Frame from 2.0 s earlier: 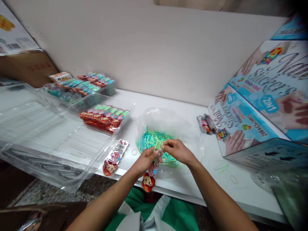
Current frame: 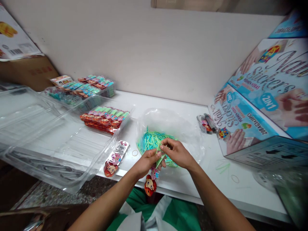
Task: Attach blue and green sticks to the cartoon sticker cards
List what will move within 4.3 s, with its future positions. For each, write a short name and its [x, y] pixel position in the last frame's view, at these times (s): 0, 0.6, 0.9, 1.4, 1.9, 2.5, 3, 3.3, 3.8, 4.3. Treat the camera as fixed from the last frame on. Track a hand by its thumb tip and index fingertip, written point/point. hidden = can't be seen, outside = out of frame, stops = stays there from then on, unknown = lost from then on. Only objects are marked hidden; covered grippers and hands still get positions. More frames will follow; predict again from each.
cartoon sticker card packet: [153, 176] [153, 176] [152, 175] [152, 162] [153, 152] [114, 124] hidden hidden hidden hidden
small bunch of green sticks: [160, 160] [160, 160] [159, 160] [155, 153] [154, 147] [118, 115] hidden hidden hidden hidden
left hand: [162, 153]/[165, 158] [161, 152]/[167, 156] [162, 154]/[166, 157] [156, 147]/[159, 149] [155, 154]/[157, 149] [118, 121]/[117, 119] [88, 102]/[81, 96] [84, 105]/[83, 105] [125, 153]/[122, 149] [125, 151]/[124, 151]
right hand: [162, 146]/[161, 149] [161, 147]/[160, 148] [162, 148]/[162, 150] [161, 147]/[161, 151] [164, 142]/[164, 145] [170, 136]/[169, 135] [179, 142]/[179, 142] [171, 143]/[171, 142] [183, 154]/[180, 153] [184, 163]/[182, 163]

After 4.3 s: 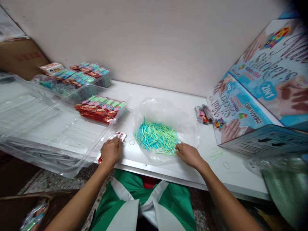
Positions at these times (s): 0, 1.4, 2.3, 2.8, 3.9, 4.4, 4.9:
cartoon sticker card packet: [113, 147] [146, 168] [156, 160] [152, 152] [153, 150] [149, 153] [151, 144]
small bunch of green sticks: hidden hidden [180, 132] [178, 134] [167, 136] [163, 136] [160, 140]
left hand: [121, 141]/[120, 140] [161, 172]/[161, 174] [162, 165]/[166, 164] [155, 145]/[158, 147] [158, 138]/[156, 141] [159, 143]/[159, 145] [155, 144]/[155, 145]
right hand: [178, 151]/[177, 151] [167, 140]/[173, 142] [179, 132]/[178, 132] [176, 133]/[182, 128] [166, 136]/[161, 138] [162, 137]/[162, 141] [159, 144]/[156, 141]

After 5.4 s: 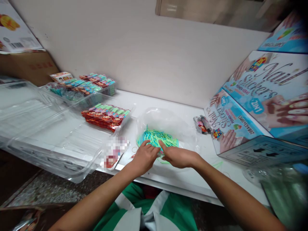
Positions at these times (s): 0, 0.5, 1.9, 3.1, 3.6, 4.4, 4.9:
cartoon sticker card packet: [148, 155] [148, 170] [157, 183] [157, 192] [156, 190] [156, 168] [161, 161]
small bunch of green sticks: [161, 151] [161, 154] [163, 160] [166, 170] [166, 170] [160, 158] [160, 155]
left hand: [158, 155]/[161, 153] [160, 157]/[159, 162] [164, 158]/[165, 163] [167, 164]/[169, 171] [167, 164]/[168, 173] [161, 156]/[164, 155] [162, 162]/[162, 148]
right hand: [163, 159]/[156, 148] [161, 146]/[159, 149] [168, 152]/[167, 151] [170, 157]/[168, 156] [169, 155]/[168, 157] [168, 155]/[170, 142] [172, 149]/[174, 136]

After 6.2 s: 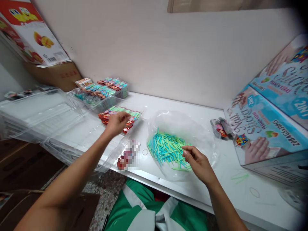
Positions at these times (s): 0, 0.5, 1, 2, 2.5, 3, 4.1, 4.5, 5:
cartoon sticker card packet: [128, 156] [128, 156] [130, 156] [146, 164] [149, 163] [152, 164] [166, 163] [164, 166] [164, 155]
small bunch of green sticks: hidden hidden hidden hidden [197, 144] hidden [186, 146] [176, 151] [174, 154]
left hand: [132, 121]/[132, 119] [135, 154]/[135, 149] [137, 152]/[135, 151] [148, 147]/[145, 148] [153, 149]/[149, 149] [156, 151]/[153, 150] [169, 153]/[166, 152] [171, 153]/[171, 154] [168, 155]/[168, 158]
right hand: [185, 153]/[183, 149] [197, 160]/[192, 156] [196, 150]/[196, 154] [190, 149]/[191, 147] [194, 147]/[194, 147] unknown

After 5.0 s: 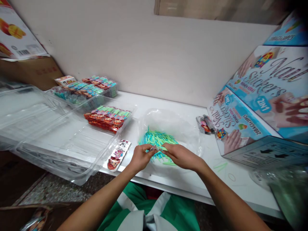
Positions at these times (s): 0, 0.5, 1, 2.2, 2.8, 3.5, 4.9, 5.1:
cartoon sticker card packet: [154, 151] [151, 153] [144, 151] [153, 173] [155, 169] [155, 169] [156, 171] [154, 167]
small bunch of green sticks: [163, 149] [162, 150] [161, 152] [158, 158] [160, 156] [160, 157] [162, 158] [160, 157]
left hand: [158, 150]/[158, 153] [157, 152]/[158, 152] [157, 156]/[160, 156] [159, 153]/[161, 157] [161, 153]/[162, 157] [160, 153]/[161, 158] [163, 155]/[163, 159] [161, 153]/[161, 156]
right hand: [163, 152]/[166, 155] [162, 154]/[166, 158] [165, 160]/[157, 145] [162, 148]/[163, 151] [164, 147]/[163, 149] [165, 148]/[163, 148] [168, 149]/[166, 151] [172, 152]/[170, 154]

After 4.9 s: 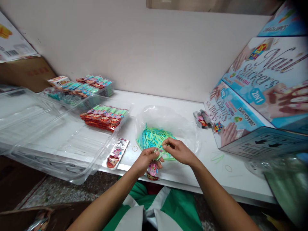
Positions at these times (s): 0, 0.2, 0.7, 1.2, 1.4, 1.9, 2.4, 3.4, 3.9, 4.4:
cartoon sticker card packet: [154, 167] [152, 163] [152, 164] [153, 166] [152, 165] [151, 167] [152, 153] [99, 115] hidden hidden
small bunch of green sticks: [159, 154] [157, 153] [155, 152] [157, 152] [156, 152] [155, 150] [152, 147] [102, 106] hidden hidden
left hand: [160, 151]/[160, 154] [158, 149]/[158, 152] [157, 149]/[157, 151] [159, 149]/[159, 153] [158, 150]/[158, 153] [159, 150]/[158, 149] [154, 148]/[154, 143] [102, 108]/[101, 104] [89, 104]/[86, 102] unknown
right hand: [166, 145]/[164, 147] [170, 148]/[168, 149] [169, 154]/[167, 155] [168, 135]/[166, 131] [167, 136]/[165, 130] [161, 144]/[157, 139] [161, 145]/[163, 131] [171, 138]/[172, 130] [167, 139]/[166, 137] [169, 147]/[166, 145]

